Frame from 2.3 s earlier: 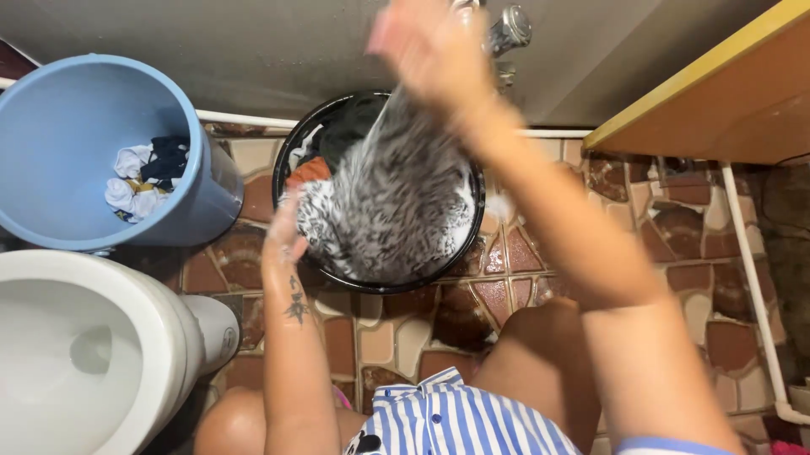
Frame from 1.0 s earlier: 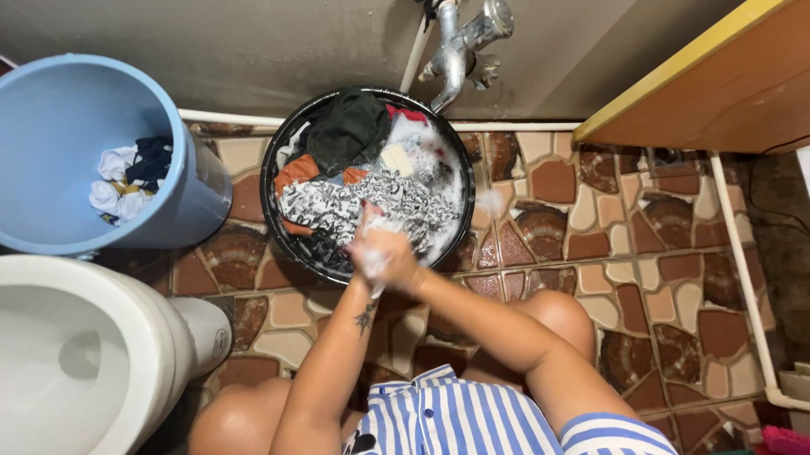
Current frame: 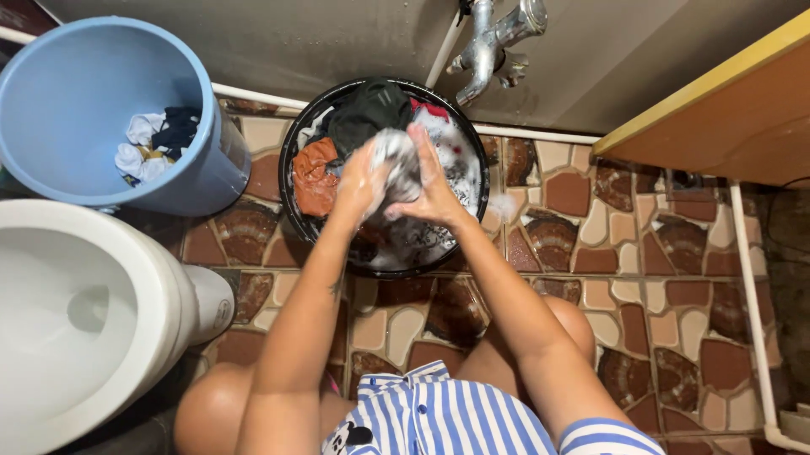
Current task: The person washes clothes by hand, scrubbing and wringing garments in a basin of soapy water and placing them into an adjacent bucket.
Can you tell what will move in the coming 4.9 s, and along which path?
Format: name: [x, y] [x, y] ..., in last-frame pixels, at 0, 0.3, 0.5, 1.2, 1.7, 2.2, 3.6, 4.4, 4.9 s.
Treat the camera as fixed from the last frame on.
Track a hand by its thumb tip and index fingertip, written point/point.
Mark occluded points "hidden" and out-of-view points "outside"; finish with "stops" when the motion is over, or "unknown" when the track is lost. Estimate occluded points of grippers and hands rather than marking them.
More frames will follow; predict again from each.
black-and-white patterned garment: [397, 177] [444, 109] [405, 120] [393, 193] [422, 152] [403, 171] [418, 185] [446, 159] [402, 200]
left hand: [391, 162]/[389, 140] [434, 76]/[436, 7] [399, 56]/outside [423, 213]/[371, 160] [349, 177]/[339, 160] [362, 172]/[386, 162] [370, 175]/[396, 176] [380, 177]/[378, 176] [374, 181]/[393, 184]
right hand: [389, 219]/[413, 134] [380, 184]/[386, 159] [397, 189]/[405, 167] [401, 189]/[398, 167] [496, 143]/[466, 134] [442, 174]/[412, 174] [457, 167]/[430, 161] [491, 158]/[473, 143] [443, 189]/[411, 184]

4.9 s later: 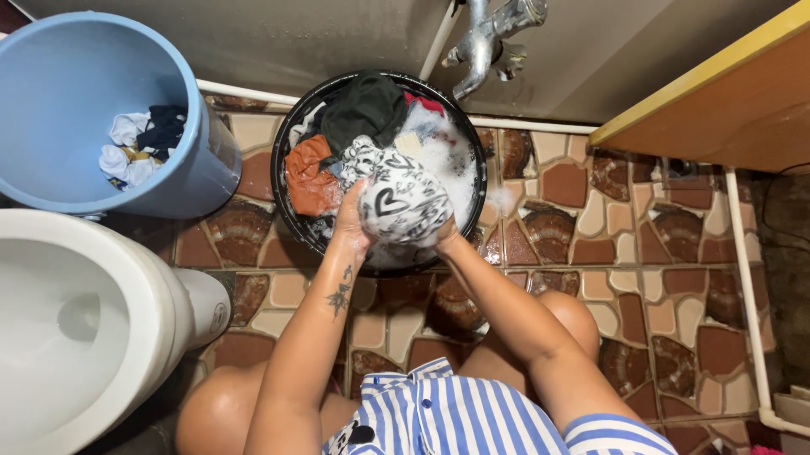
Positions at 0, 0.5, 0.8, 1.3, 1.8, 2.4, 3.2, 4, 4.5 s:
black-and-white patterned garment: [397, 196] [374, 182] [384, 193] [393, 204] [396, 212] [364, 184] [124, 144] stops
orange garment: [311, 177] [311, 177] [311, 177] [311, 177] [311, 177] [311, 177] [309, 165] [373, 209] [371, 134]
left hand: [369, 177]/[389, 179] [353, 176]/[351, 168] [369, 185]/[361, 172] [382, 196]/[382, 184] [370, 187]/[383, 188] [320, 152]/[337, 141] [310, 197]/[295, 173] [393, 162]/[398, 144] [319, 15]/[318, 10]
right hand: [439, 184]/[406, 179] [414, 178]/[396, 175] [416, 219]/[428, 148] [424, 178]/[405, 173] [419, 192]/[399, 195] [428, 170]/[387, 180] [399, 263]/[395, 239] [400, 212]/[399, 178] [420, 191]/[412, 166]

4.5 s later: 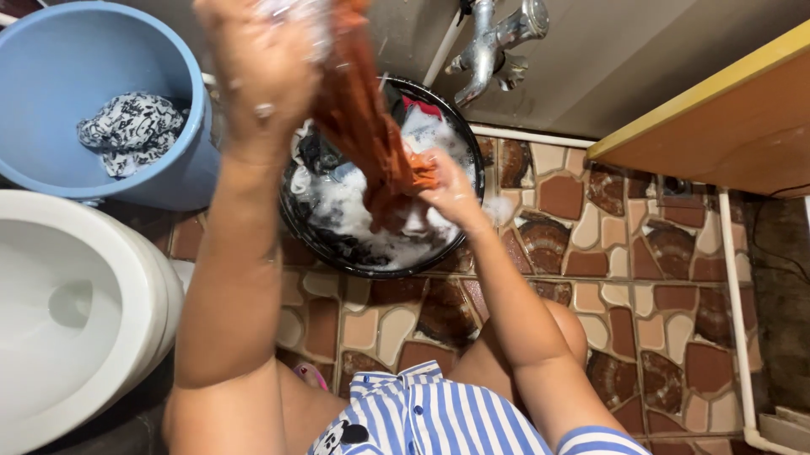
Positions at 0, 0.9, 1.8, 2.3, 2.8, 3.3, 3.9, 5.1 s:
orange garment: [367, 126] [355, 206] [386, 149] [372, 178] [374, 191] [381, 205] [369, 152] [358, 107]
left hand: [320, 9]/[319, 4] [367, 234]/[375, 216] [313, 123]/[309, 134] [370, 203]/[359, 167] [344, 229]/[348, 214] [373, 219]/[371, 190] [309, 31]/outside [292, 31]/outside
right hand: [415, 189]/[407, 163] [413, 228]/[411, 223] [482, 139]/[496, 124] [398, 206]/[395, 185] [398, 207]/[391, 206] [446, 169]/[449, 164] [471, 134]/[475, 132] [380, 174]/[380, 165]

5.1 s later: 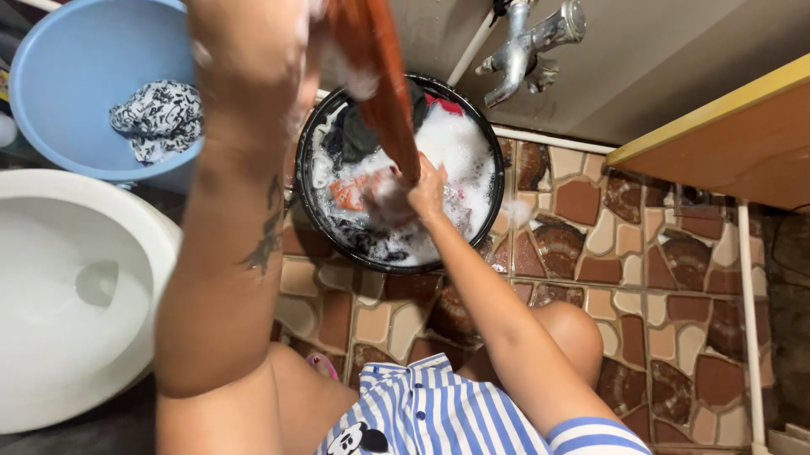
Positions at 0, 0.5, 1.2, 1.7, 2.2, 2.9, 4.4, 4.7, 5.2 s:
orange garment: [383, 101] [382, 164] [464, 137] [390, 172] [424, 169] [406, 189] [195, 92] [202, 111] [214, 140]
black garment with pink detail: hidden hidden hidden hidden hidden hidden [352, 247] [357, 252] [368, 238]
blue plastic bucket: [120, 91] [120, 91] [120, 91] [120, 91] [120, 91] [120, 91] [120, 91] [120, 91] [148, 112]
left hand: [326, 22]/outside [416, 176]/[392, 118] [376, 162]/[390, 161] [372, 149]/[381, 139] [400, 180]/[374, 162] [387, 164]/[384, 159] [157, 75]/[113, 67] [191, 128]/[160, 115] [248, 164]/[229, 151]
right hand: [399, 170]/[399, 161] [386, 167]/[392, 150] [521, 134]/[524, 97] [414, 215]/[440, 150] [421, 171]/[438, 155] [415, 180]/[410, 166] [364, 250]/[360, 229] [376, 260]/[365, 239] [401, 232]/[399, 224]

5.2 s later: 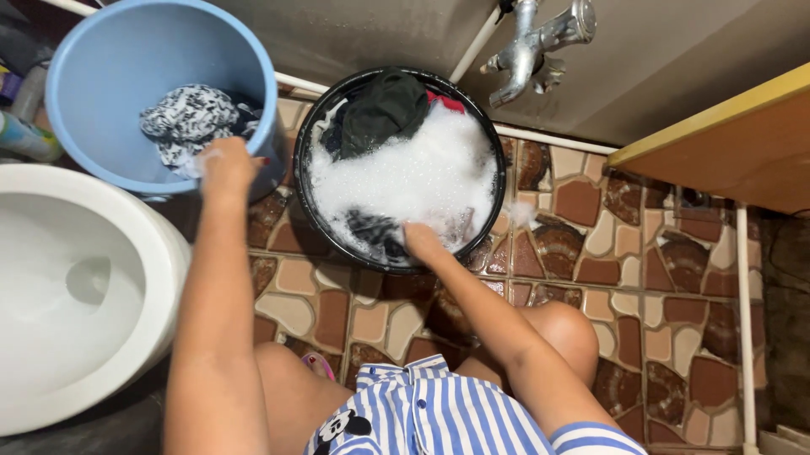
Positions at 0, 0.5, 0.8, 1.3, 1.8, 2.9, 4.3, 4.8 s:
orange garment: [234, 127] [245, 154] stops
black garment with pink detail: [377, 233] [438, 181] [439, 167] [395, 190] [439, 157] [408, 187] [415, 188] [394, 185]
blue plastic bucket: [165, 99] [186, 95] stops
left hand: [261, 155]/[242, 141] [388, 182]/[393, 170] [365, 141]/[366, 143] [370, 151]/[378, 150] [364, 155]/[347, 63] [375, 198]/[365, 145] [406, 179]/[413, 141] [328, 144]/[325, 111]
right hand: [410, 227]/[408, 219] [492, 163]/[483, 149] [550, 149]/[549, 130] [427, 218]/[420, 195] [504, 152]/[497, 144] [457, 169]/[428, 165] [430, 183]/[438, 183] [443, 208]/[441, 193]

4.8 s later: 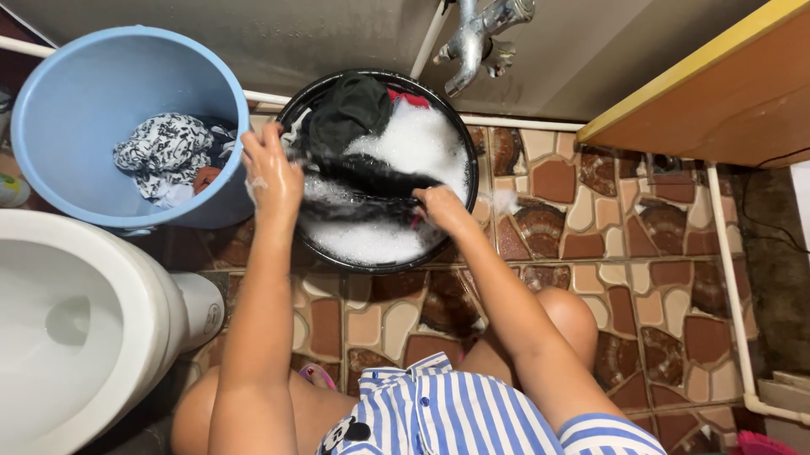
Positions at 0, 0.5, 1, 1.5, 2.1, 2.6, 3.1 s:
black garment with pink detail: [364, 192] [422, 182] [368, 171] [384, 173] [393, 173] [402, 152] [373, 202]
left hand: [289, 161]/[281, 129] [362, 220]/[366, 193] [352, 148]/[362, 143] [336, 171]/[327, 137] [393, 199]/[376, 174] [357, 152]/[358, 152] [307, 161]/[308, 154]
right hand: [418, 208]/[414, 193] [474, 150]/[468, 142] [392, 233]/[391, 200] [441, 155]/[446, 134] [470, 142]/[449, 127] [435, 178]/[440, 156] [418, 237]/[416, 215]

